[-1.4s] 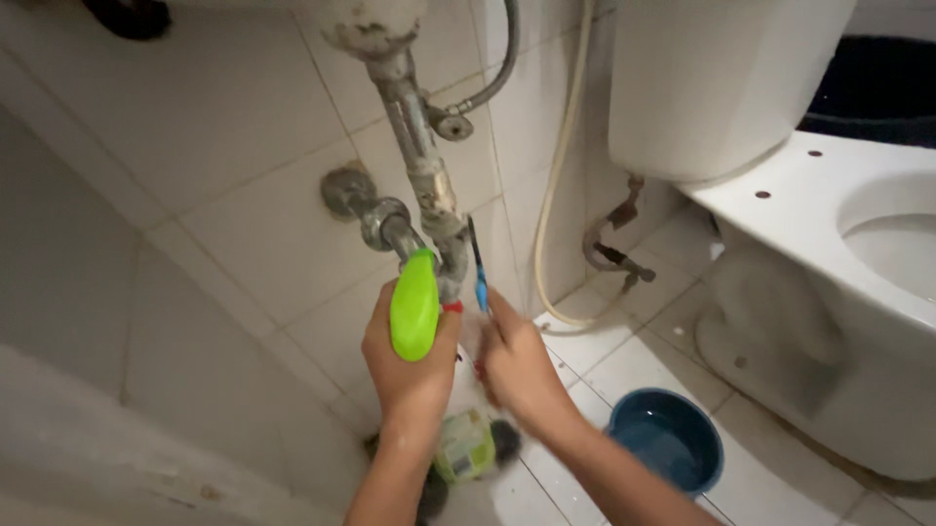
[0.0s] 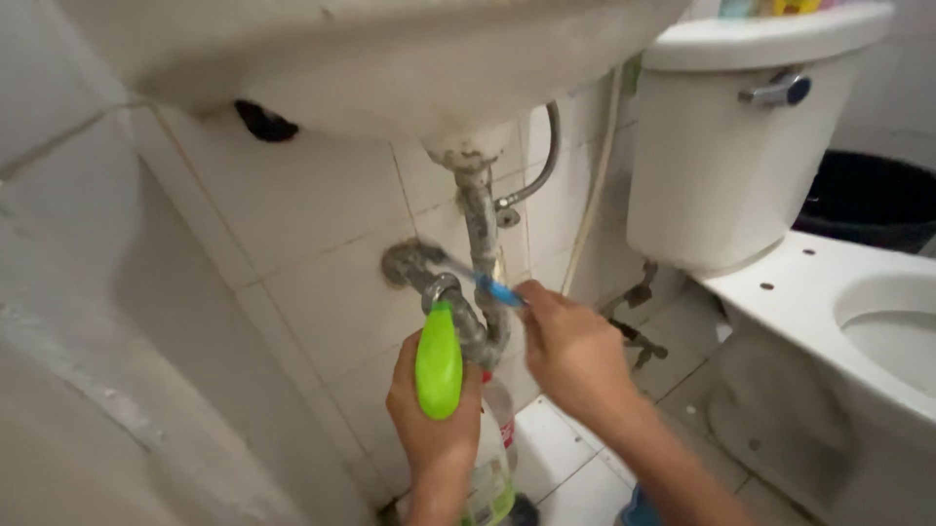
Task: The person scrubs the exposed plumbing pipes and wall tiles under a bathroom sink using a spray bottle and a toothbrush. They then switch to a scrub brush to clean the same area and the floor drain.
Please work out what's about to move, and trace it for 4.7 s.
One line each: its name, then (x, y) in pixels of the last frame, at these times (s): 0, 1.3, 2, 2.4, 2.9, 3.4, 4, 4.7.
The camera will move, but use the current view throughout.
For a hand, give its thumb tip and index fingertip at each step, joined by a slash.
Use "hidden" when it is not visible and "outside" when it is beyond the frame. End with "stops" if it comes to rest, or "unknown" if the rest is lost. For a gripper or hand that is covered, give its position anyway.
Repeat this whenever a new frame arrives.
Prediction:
white spray bottle with green trigger head: (440, 374) (467, 340) (436, 265) (414, 293) (439, 300) (449, 301) (454, 306) (446, 315)
blue and black toothbrush: (494, 289) (530, 156) (537, 202) (532, 220) (540, 195) (543, 219) (539, 178) (542, 192)
left hand: (473, 359)/(451, 329) (496, 325)/(464, 291) (472, 265)/(456, 243) (460, 284)/(434, 257) (469, 290)/(442, 267) (484, 293)/(458, 261) (485, 298)/(457, 268) (480, 305)/(458, 279)
right hand: (526, 311)/(519, 294) (584, 159)/(582, 157) (573, 206)/(575, 202) (572, 224)/(575, 225) (585, 190)/(584, 192) (582, 211)/(582, 211) (591, 187)/(590, 187) (591, 198)/(593, 206)

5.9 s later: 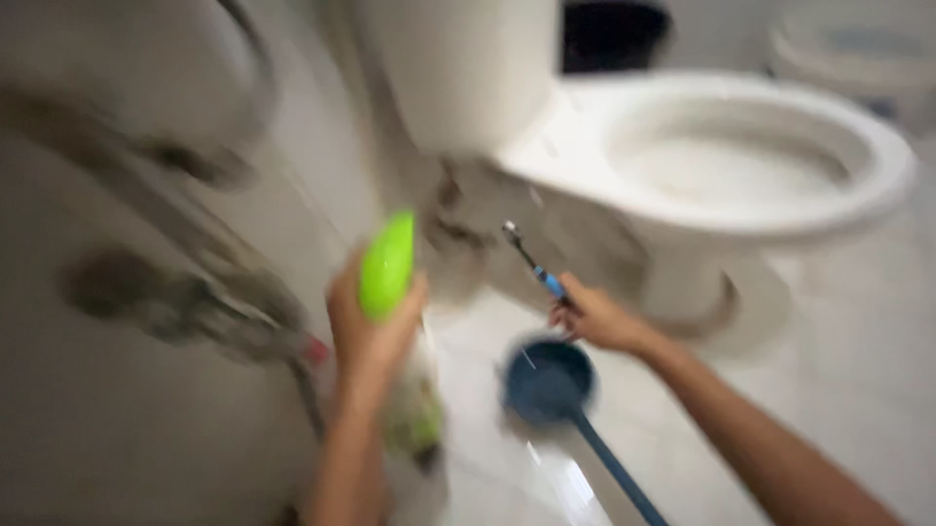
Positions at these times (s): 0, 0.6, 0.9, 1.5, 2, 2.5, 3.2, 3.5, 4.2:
white spray bottle with green trigger head: (386, 278) (484, 299) (492, 280) (423, 224) (333, 204) (264, 149) (261, 103) (251, 96) (265, 66)
blue and black toothbrush: (543, 275) (598, 395) (587, 324) (452, 199) (340, 126) (256, 75) (272, 76) (280, 89) (269, 86)
dark blue plastic water dipper: (551, 384) (535, 333) (523, 299) (483, 262) stops
left hand: (418, 269)/(398, 244) (507, 300)/(504, 278) (513, 277)/(502, 254) (443, 211)/(427, 201) (338, 174)/(302, 179) (281, 111)/(249, 108) (273, 77)/(220, 51) (261, 69)/(223, 66) (284, 46)/(241, 33)
right hand: (557, 303)/(556, 298) (607, 419)/(615, 398) (608, 337)/(603, 321) (465, 210)/(470, 215) (346, 134)/(339, 149) (292, 92)/(277, 83) (296, 88)/(305, 123) (301, 97)/(314, 127) (292, 77)/(317, 111)

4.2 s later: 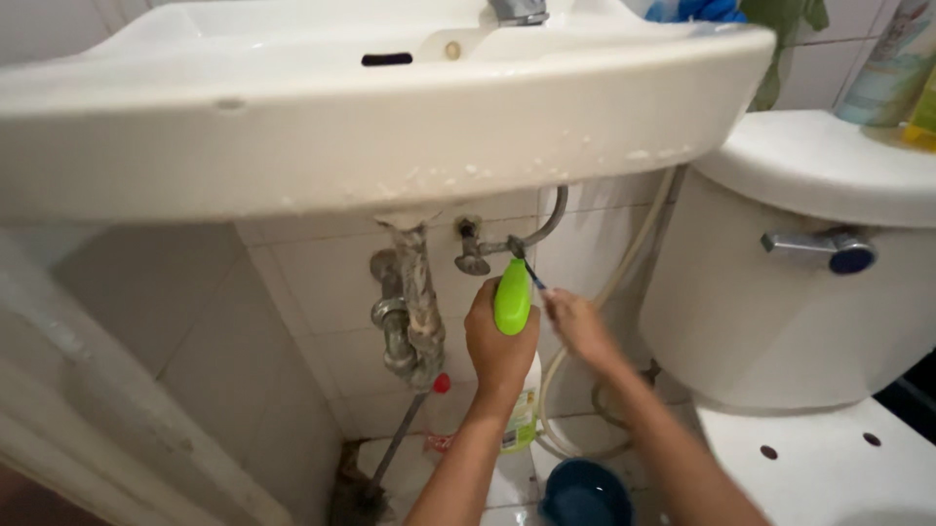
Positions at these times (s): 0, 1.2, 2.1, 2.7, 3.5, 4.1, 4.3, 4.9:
white spray bottle with green trigger head: (512, 307) (527, 214) (542, 213) (529, 227) (523, 218) (530, 211) (533, 205) (525, 206)
blue and black toothbrush: (537, 282) (595, 199) (580, 175) (579, 168) (588, 118) (592, 115) (593, 126) (596, 158)
left hand: (531, 305)/(516, 283) (550, 200)/(529, 188) (563, 210)/(541, 193) (558, 225)/(535, 210) (549, 221)/(526, 205) (559, 210)/(535, 195) (562, 205)/(536, 192) (552, 210)/(532, 195)
right hand: (552, 290)/(553, 312) (611, 206)/(601, 220) (597, 191)/(604, 195) (612, 151)/(616, 150) (615, 109)/(631, 106) (598, 109)/(610, 112) (595, 112)/(612, 113) (615, 177)/(607, 189)

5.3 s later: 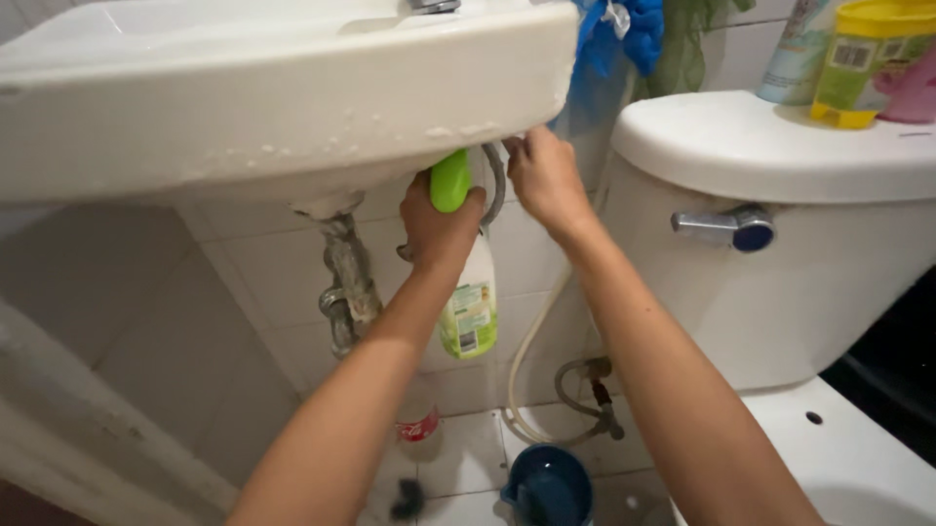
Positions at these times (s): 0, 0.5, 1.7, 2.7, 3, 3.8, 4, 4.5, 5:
white spray bottle with green trigger head: (450, 188) (455, 190) (463, 195) (470, 206) (454, 207) (457, 237) (449, 257) (434, 296) (410, 270)
blue and black toothbrush: (513, 142) hidden (540, 195) (543, 211) (517, 201) (518, 238) (514, 224) (464, 239) (448, 244)
left hand: (477, 190)/(453, 171) (481, 194)/(458, 172) (488, 196)/(464, 172) (493, 212)/(476, 205) (479, 210)/(466, 197) (480, 244)/(473, 233) (468, 262)/(458, 245) (452, 296)/(441, 276) (425, 268)/(404, 263)
right hand: (514, 144)/(505, 146) (516, 144)/(511, 135) (557, 213)/(554, 209) (547, 233)/(542, 218) (526, 224)/(517, 201) (516, 262)/(517, 236) (553, 263)/(524, 226) (486, 251)/(485, 263) (467, 250)/(469, 256)

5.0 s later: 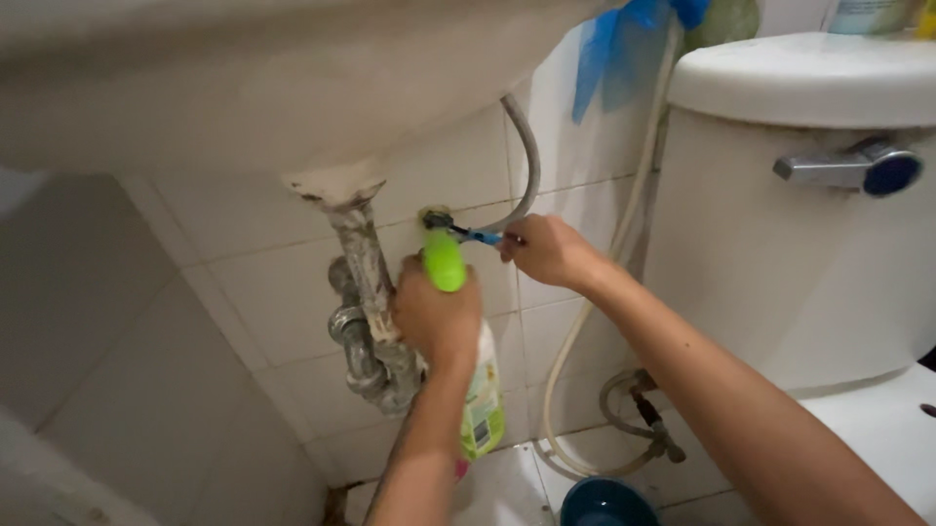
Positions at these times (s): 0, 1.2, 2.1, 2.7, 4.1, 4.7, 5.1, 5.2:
white spray bottle with green trigger head: (446, 269) (432, 366) (435, 368) (417, 370) (403, 358) (422, 352) (432, 314) (423, 294)
blue and black toothbrush: (484, 237) (457, 201) (439, 209) (464, 211) (486, 199) (518, 291) (472, 251) (473, 256)
left hand: (466, 263)/(437, 262) (463, 357)/(429, 327) (460, 357)/(427, 326) (441, 352)/(406, 329) (437, 338)/(411, 327) (452, 333)/(427, 314) (467, 299)/(447, 290) (457, 283)/(438, 276)
right hand: (509, 240)/(509, 249) (481, 203)/(491, 194) (461, 181)/(470, 170) (481, 197)/(502, 176) (520, 203)/(519, 200) (536, 310)/(521, 325) (482, 272)/(478, 289) (484, 273)/(480, 290)

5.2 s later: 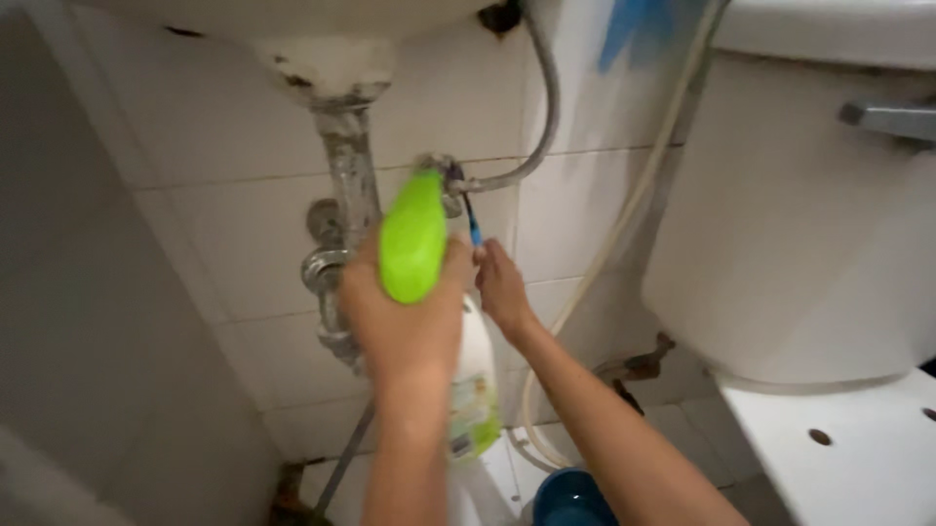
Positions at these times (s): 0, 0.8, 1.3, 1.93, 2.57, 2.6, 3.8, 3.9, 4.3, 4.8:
white spray bottle with green trigger head: (412, 250) (397, 263) (400, 323) (414, 345) (490, 357) (489, 357) (456, 361) (465, 362) (474, 361) (516, 344)
blue and black toothbrush: (472, 225) (492, 243) (517, 206) (488, 205) (514, 262) (513, 263) (484, 299) (526, 264) (539, 243) (555, 225)
left hand: (455, 240)/(432, 231) (442, 258)/(424, 245) (440, 315)/(413, 281) (445, 337)/(414, 296) (506, 347)/(483, 326) (505, 346)/(484, 328) (482, 352)/(463, 333) (486, 359)/(470, 337) (501, 358)/(485, 338) (541, 336)/(515, 309)
right hand: (482, 245)/(476, 263) (510, 258)/(493, 271) (532, 234)/(527, 253) (517, 222)/(520, 222) (542, 273)/(536, 266) (542, 275)/(533, 265) (520, 310)/(520, 308) (537, 289)/(534, 294) (548, 260)/(542, 276) (569, 252)/(561, 267)

